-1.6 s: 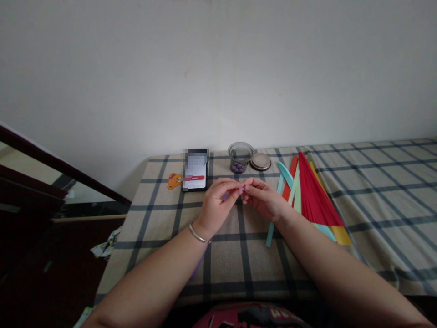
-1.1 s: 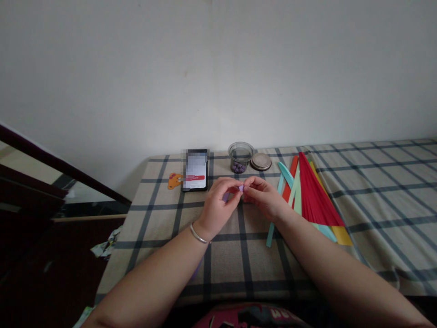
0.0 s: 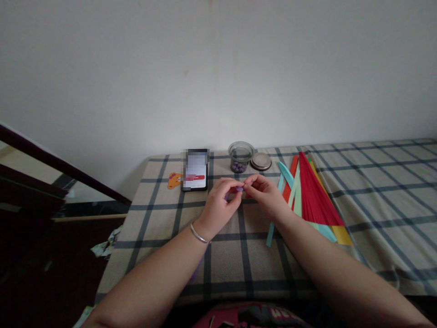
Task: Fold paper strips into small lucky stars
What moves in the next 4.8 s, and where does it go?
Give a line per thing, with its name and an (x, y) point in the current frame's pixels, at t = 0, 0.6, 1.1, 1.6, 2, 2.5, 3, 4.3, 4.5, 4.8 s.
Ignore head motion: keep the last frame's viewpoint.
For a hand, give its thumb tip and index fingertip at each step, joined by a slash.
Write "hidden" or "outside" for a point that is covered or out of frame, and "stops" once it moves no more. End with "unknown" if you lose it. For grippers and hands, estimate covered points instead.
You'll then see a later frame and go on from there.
purple paper strip star: (242, 190) (240, 187) (238, 188) (235, 192) (236, 196) (235, 196) (233, 191) (239, 192) stops
left hand: (240, 191)/(244, 187) (238, 189)/(236, 187) (237, 192)/(240, 188) (236, 194)/(239, 195) (233, 196)/(237, 198) (235, 196)/(238, 197) (238, 190)/(239, 191) stops
right hand: (243, 187)/(246, 185) (243, 186)/(247, 186) (243, 189)/(244, 187) (244, 193)/(242, 193) (245, 196)/(245, 198) (245, 194)/(243, 196) (250, 187)/(248, 189) (242, 189)/(243, 193) (243, 187)/(247, 191) (242, 188)/(247, 191)

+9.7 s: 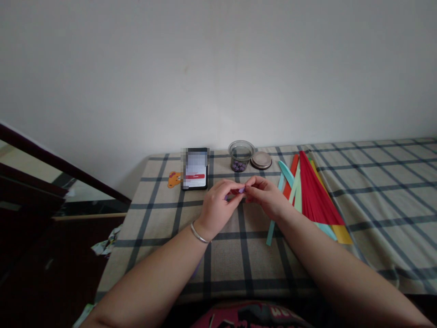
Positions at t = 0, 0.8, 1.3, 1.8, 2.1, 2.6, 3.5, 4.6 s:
left hand: (242, 193)/(244, 189) (241, 193)/(244, 188) (240, 193)/(244, 188) (241, 193)/(245, 189) (242, 194)/(244, 190) (241, 192)/(243, 187) (240, 187)/(237, 182) (241, 187)/(241, 185)

